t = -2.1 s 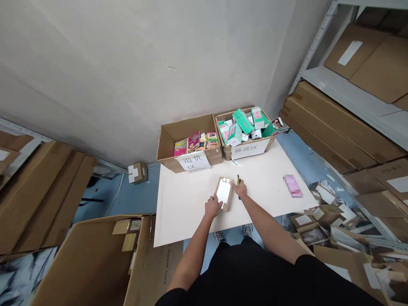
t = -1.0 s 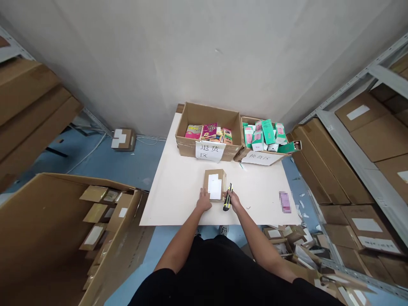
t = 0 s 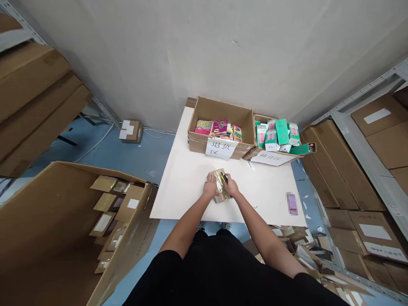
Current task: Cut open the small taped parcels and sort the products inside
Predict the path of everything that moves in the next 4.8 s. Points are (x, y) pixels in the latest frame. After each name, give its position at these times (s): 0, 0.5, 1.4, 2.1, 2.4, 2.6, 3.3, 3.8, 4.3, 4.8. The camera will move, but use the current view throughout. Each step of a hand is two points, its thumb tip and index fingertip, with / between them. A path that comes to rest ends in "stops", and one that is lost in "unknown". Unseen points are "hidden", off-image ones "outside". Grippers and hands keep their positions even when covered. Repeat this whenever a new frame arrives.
small taped cardboard parcel: (219, 185) (220, 186) (228, 187) (228, 187) (229, 186) (231, 188) (225, 187) stops
yellow and black utility knife: (226, 179) (221, 180) (250, 205) (246, 201) (249, 208) (241, 203) (234, 202) (249, 191) (246, 192) (250, 197)
left hand: (220, 197)/(217, 176) (218, 194)/(217, 176) (231, 191)/(226, 184) (232, 193)/(230, 183) (233, 189)/(231, 179) (225, 183)/(223, 176) (219, 193)/(230, 181) (230, 191)/(229, 181) stops
right hand: (224, 183)/(224, 175) (218, 185)/(219, 179) (249, 200)/(251, 198) (245, 195)/(246, 202) (248, 199)/(248, 205) (238, 196)/(241, 199) (228, 199)/(234, 199) (249, 182)/(247, 188) (246, 189)/(245, 195) (248, 194)/(248, 198)

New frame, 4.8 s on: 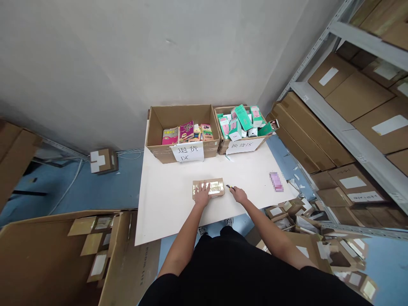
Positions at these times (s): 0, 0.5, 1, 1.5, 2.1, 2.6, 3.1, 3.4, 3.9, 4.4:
small taped cardboard parcel: (208, 188) (209, 188) (208, 187) (207, 188) (210, 187) (212, 187) (212, 188) (215, 189) stops
yellow and black utility knife: (233, 190) (229, 194) (232, 196) (231, 198) (241, 187) (244, 184) stops
left hand: (211, 195)/(211, 183) (212, 194)/(211, 183) (211, 194)/(210, 183) (210, 196)/(210, 184) (207, 186)/(203, 178) (204, 185)/(201, 190) (203, 192)/(203, 192) (206, 193)/(209, 187) (214, 195)/(212, 198) (213, 197)/(213, 200)
right hand: (230, 188)/(232, 192) (225, 194)/(226, 192) (229, 194)/(230, 195) (228, 196)/(228, 198) (242, 186)/(246, 181) (215, 197)/(213, 187) (220, 191)/(224, 178) (229, 193)/(227, 182) (221, 182)/(217, 171) (220, 181)/(219, 170)

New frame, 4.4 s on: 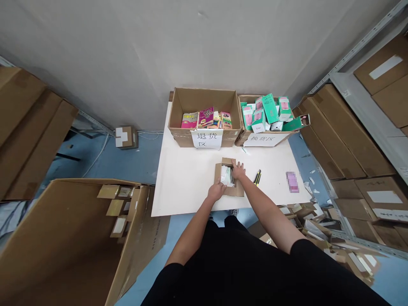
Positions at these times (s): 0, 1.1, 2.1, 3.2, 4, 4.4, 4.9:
small taped cardboard parcel: (229, 177) (229, 180) (228, 177) (218, 172) (196, 175) stops
green and white product carton: (227, 176) (228, 178) (226, 177) (218, 175) (223, 174) (226, 174) (229, 173)
left hand: (225, 186)/(225, 189) (225, 198)/(223, 195) (225, 196)/(224, 194) (216, 189)/(216, 188) (193, 191)/(194, 186) (215, 179)/(217, 170) (229, 177)/(229, 166)
right hand: (233, 172)/(233, 161) (227, 193)/(224, 184) (231, 171)/(230, 166) (222, 174)/(220, 165) (224, 174)/(224, 164) (230, 175)/(231, 168) (231, 178)/(230, 172)

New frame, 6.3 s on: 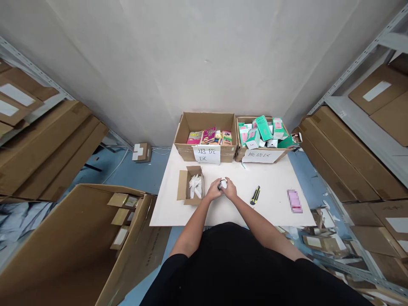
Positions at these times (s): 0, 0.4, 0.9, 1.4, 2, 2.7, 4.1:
pale blue bottle: hidden (223, 185) (221, 186) (228, 164) (216, 160) (219, 156) (239, 162)
left hand: (222, 191)/(222, 178) (220, 193)/(221, 179) (219, 194)/(220, 182) (220, 193)/(221, 179) (223, 159)/(203, 137) (223, 151)/(207, 131) (245, 155)/(229, 137)
right hand: (223, 187)/(224, 178) (230, 185)/(226, 182) (220, 192)/(222, 186) (228, 161)/(232, 145) (218, 155)/(225, 132) (217, 169)/(234, 144) (236, 171)/(251, 152)

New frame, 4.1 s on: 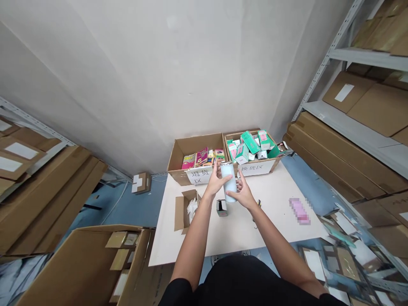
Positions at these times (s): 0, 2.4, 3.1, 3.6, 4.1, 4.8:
green and white product carton: (222, 207) (223, 207) (222, 206) (222, 206) (222, 206) (232, 152)
left hand: (232, 175)/(217, 159) (220, 212)/(222, 200) (220, 204)/(221, 200) (217, 210)/(219, 205) (218, 209)/(216, 202) (231, 152)/(227, 148)

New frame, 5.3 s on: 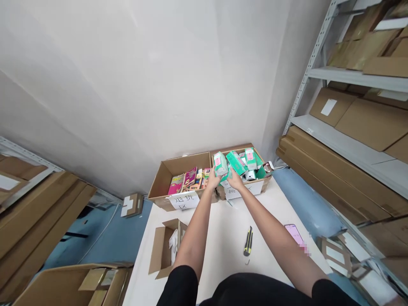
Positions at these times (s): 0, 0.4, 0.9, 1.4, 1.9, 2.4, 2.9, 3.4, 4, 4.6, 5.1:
small taped cardboard parcel: (168, 247) (168, 247) (168, 247) (173, 248) (182, 245) (200, 221) (313, 235) outside outside hidden hidden
left hand: (222, 175)/(218, 163) (213, 179)/(211, 167) (179, 217)/(177, 203) (171, 272)/(172, 256) (176, 272)/(181, 265) (192, 249)/(197, 242) (292, 255)/(296, 249) outside (333, 271)/(338, 257) (197, 285)/(193, 264) outside
right hand: (226, 177)/(225, 168) (222, 183)/(222, 170) (187, 211)/(187, 195) (176, 270)/(175, 254) (189, 269)/(190, 262) (208, 250)/(206, 245) (317, 272)/(312, 264) outside (375, 283)/(378, 266) (218, 279)/(215, 256) outside

